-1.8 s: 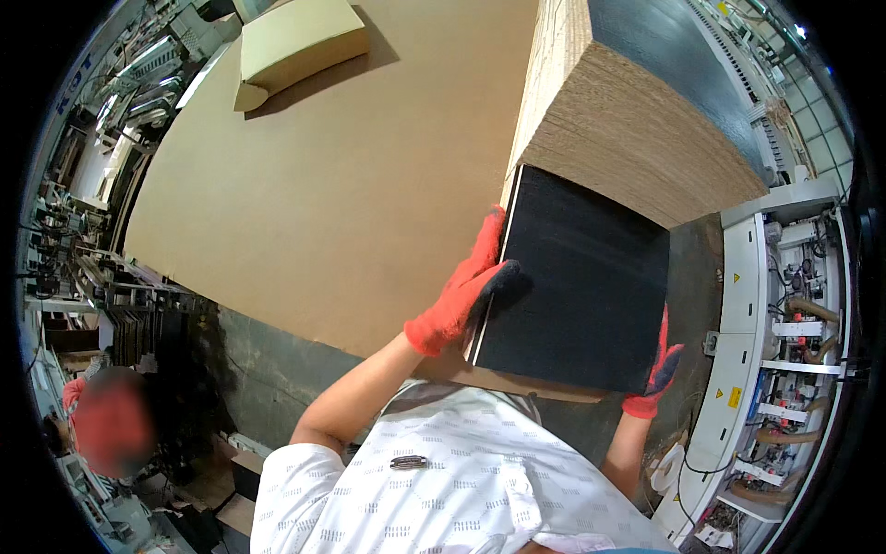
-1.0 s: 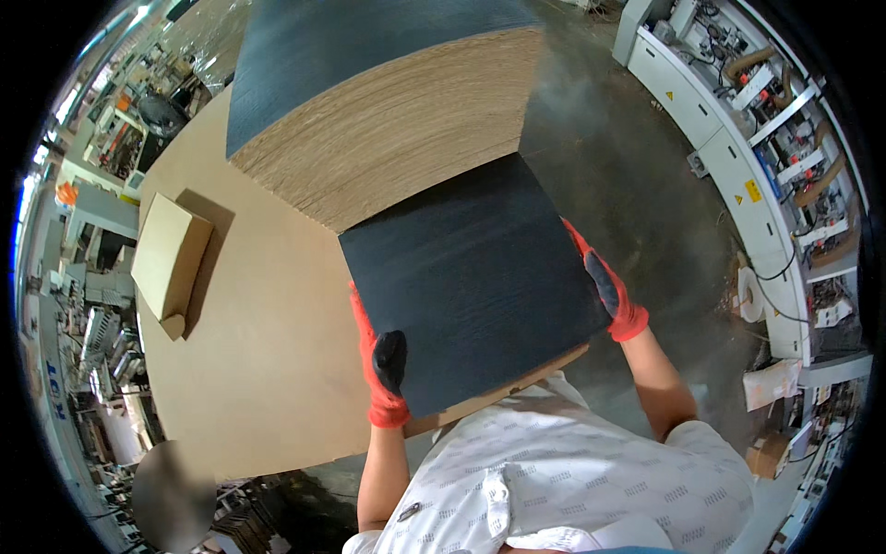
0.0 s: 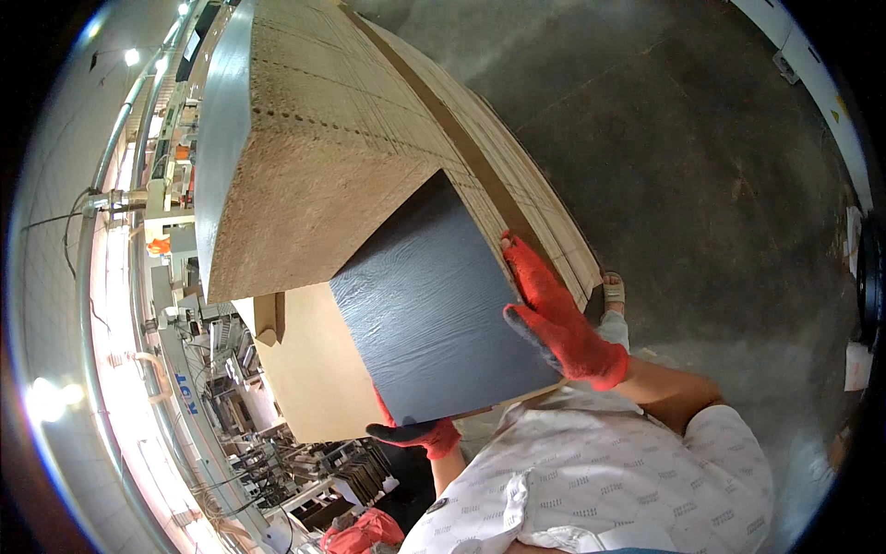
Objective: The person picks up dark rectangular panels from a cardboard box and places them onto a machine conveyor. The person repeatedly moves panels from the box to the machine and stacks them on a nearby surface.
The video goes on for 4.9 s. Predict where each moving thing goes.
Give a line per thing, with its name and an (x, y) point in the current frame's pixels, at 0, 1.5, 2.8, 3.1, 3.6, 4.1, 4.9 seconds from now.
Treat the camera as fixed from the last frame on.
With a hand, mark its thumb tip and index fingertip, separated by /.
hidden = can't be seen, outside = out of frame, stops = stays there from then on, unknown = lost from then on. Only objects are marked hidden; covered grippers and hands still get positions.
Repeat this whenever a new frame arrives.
left hand: (387, 420)/(371, 390) (408, 468)/(369, 486) (367, 493)/(353, 493) (307, 487)/(296, 491) (271, 502)/(265, 508) (252, 492)/(246, 498) (230, 420)/(222, 420)
right hand: (509, 311)/(509, 248) (408, 464)/(405, 451) (361, 437)/(352, 426) (364, 410)/(365, 405) (340, 423)/(340, 411) (288, 418)/(288, 411) (268, 365)/(269, 363)

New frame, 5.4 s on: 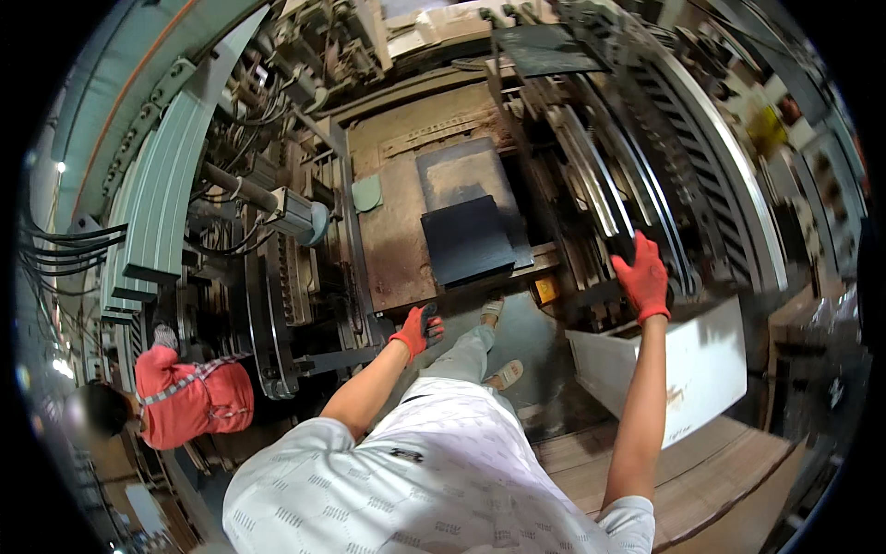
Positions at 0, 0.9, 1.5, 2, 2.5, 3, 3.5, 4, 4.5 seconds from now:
dark rectangular panel: (467, 238) (477, 243) (482, 209) (602, 154) (606, 147) (595, 141) (599, 140) (608, 144) (607, 148)
left hand: (426, 303)/(437, 313) (476, 288)/(460, 296) (449, 258)/(448, 258) (571, 191)/(566, 185) (581, 166)/(568, 164) (568, 158)/(563, 161) (566, 154)/(566, 158) (569, 154)/(572, 163) (582, 163)/(570, 180)
right hand: (619, 260)/(638, 233) (631, 261)/(639, 262) (622, 263)/(630, 257) (617, 239)/(627, 237) (614, 195)/(618, 212) (608, 182)/(610, 200) (608, 180)/(610, 197) (611, 181)/(614, 198) (623, 191)/(622, 204)

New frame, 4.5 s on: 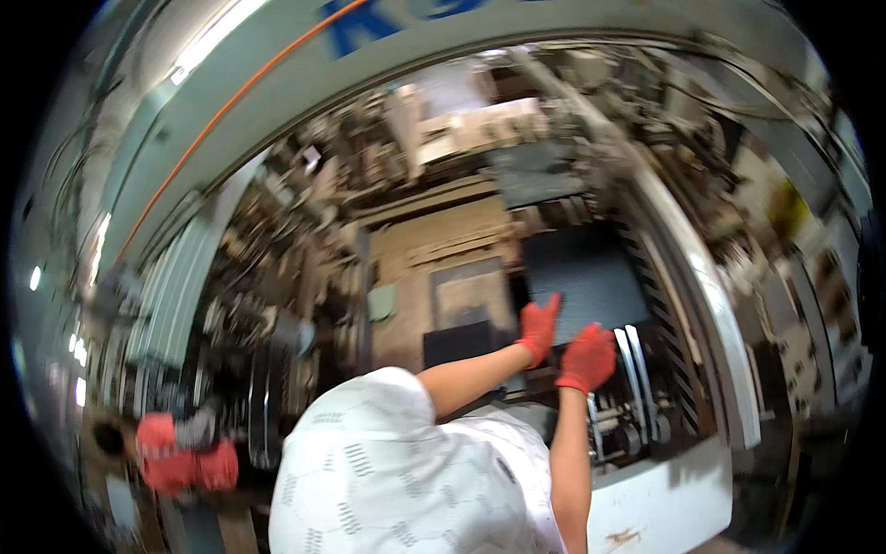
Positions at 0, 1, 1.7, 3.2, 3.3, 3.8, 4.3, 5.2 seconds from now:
dark rectangular panel: (584, 277) (586, 277) (610, 287) (596, 281) (594, 279) (589, 358) (590, 543) (618, 546)
dark rectangular panel: (458, 345) (458, 345) (456, 358) (427, 363) (426, 362) (461, 325) (549, 318) (589, 278)
left hand: (559, 295)/(550, 311) (418, 445)/(410, 449) (458, 400)/(439, 404) (403, 388)/(403, 386) (400, 385)/(402, 382) (412, 354)/(419, 343) (510, 339)/(515, 333) (570, 302)/(571, 299)
right hand: (595, 325)/(595, 338) (603, 318)/(607, 336) (625, 333)/(631, 348) (580, 344)/(586, 347) (580, 336)/(583, 339) (576, 428)/(566, 431) outside outside

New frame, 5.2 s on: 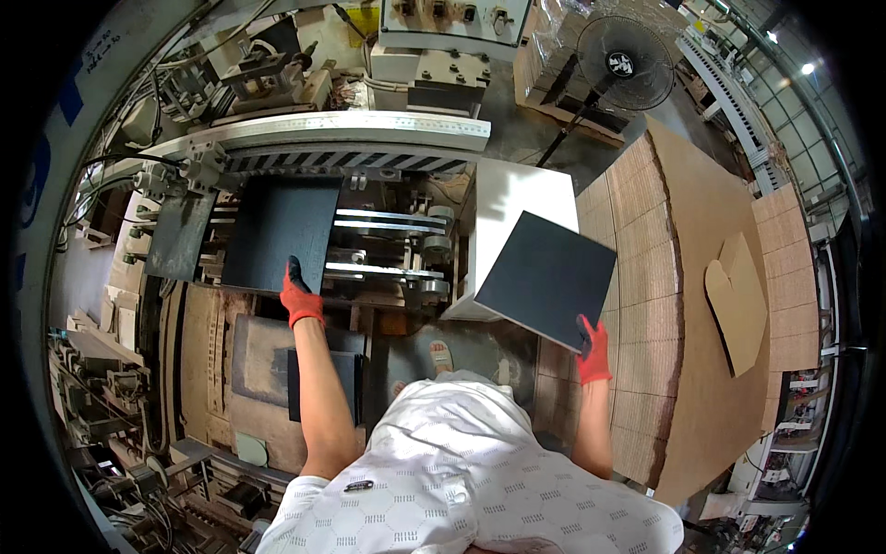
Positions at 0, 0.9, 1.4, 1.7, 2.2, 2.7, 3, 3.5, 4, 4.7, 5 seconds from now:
dark rectangular panel: (545, 280) (586, 286) (627, 352) (563, 301) (514, 251) stops
left hand: (294, 260)/(293, 258) (280, 257)/(291, 274) (279, 256)/(292, 273) (281, 256)/(291, 273) (281, 258)/(276, 265) (283, 253)/(280, 261) (284, 262)/(283, 275) (304, 286)/(313, 291) (303, 287)/(316, 294) (308, 280)/(325, 282) (311, 277)/(327, 282)
right hand: (589, 318)/(584, 311) (611, 314)/(614, 318) (648, 380)/(654, 379) (608, 336)/(607, 346) (563, 279)/(572, 281) (336, 240)/(346, 242) (325, 240)/(341, 252) (316, 239)/(331, 252) (315, 242)/(330, 254) (321, 233)/(339, 245) (320, 231)/(340, 242)

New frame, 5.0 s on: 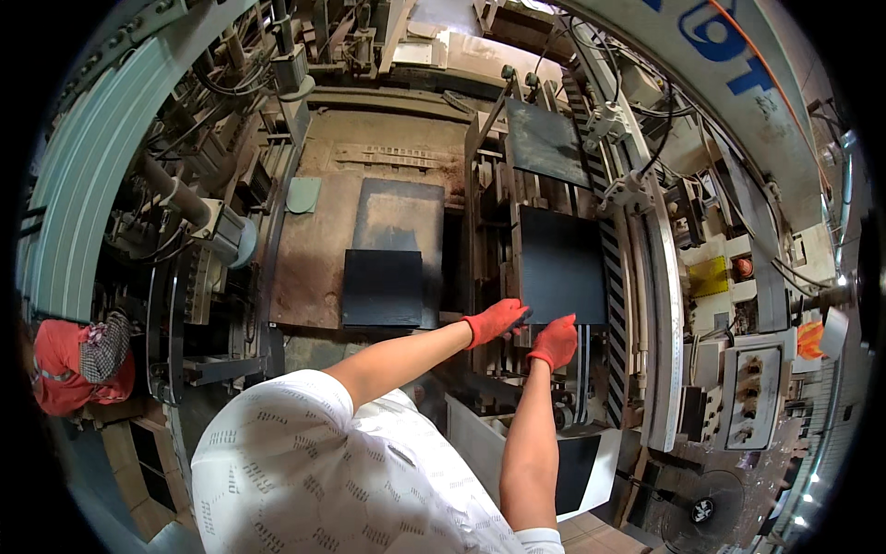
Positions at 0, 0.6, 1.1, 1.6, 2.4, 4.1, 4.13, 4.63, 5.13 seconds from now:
dark rectangular panel: (562, 266) (581, 281) (598, 292) (607, 295) (569, 278) (541, 519) (541, 515) (546, 485) (543, 472)
dark rectangular panel: (382, 287) (382, 287) (384, 283) (373, 299) (369, 304) (571, 277) (568, 277) (572, 276) (573, 282)
left hand: (531, 306)/(524, 321) (534, 321)/(538, 331) (420, 292)/(408, 261) (373, 308)/(356, 272) (338, 321)/(339, 318) (537, 286)/(526, 271) (536, 286)/(527, 272) (546, 321)/(542, 270) (523, 439)/(550, 422)
right hand: (573, 313)/(557, 327) (582, 328)/(574, 344) (590, 341)/(592, 345) (594, 343)/(600, 353) (570, 327)/(560, 347) outside/(497, 552) outside/(498, 553) (507, 530)/(511, 529) (494, 515)/(512, 520)

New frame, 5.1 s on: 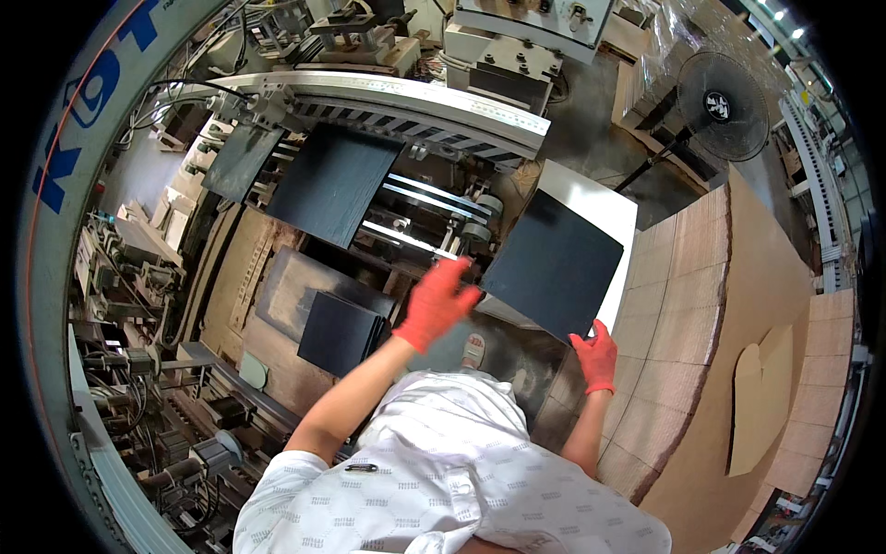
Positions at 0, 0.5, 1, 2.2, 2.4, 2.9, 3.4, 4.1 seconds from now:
left hand: (468, 288)/(459, 254) (487, 295)/(489, 266) (492, 291)/(487, 279) (372, 213)/(321, 208) (372, 211)/(323, 206) (373, 210)/(323, 204) (413, 271)/(408, 247) (368, 386)/(363, 396)
right hand: (573, 340)/(594, 321) (569, 348)/(588, 337) (579, 341)/(592, 341) (428, 258)/(427, 239) (429, 254)/(427, 237) (430, 252)/(428, 241) (436, 255)/(435, 238) (444, 250)/(450, 244)

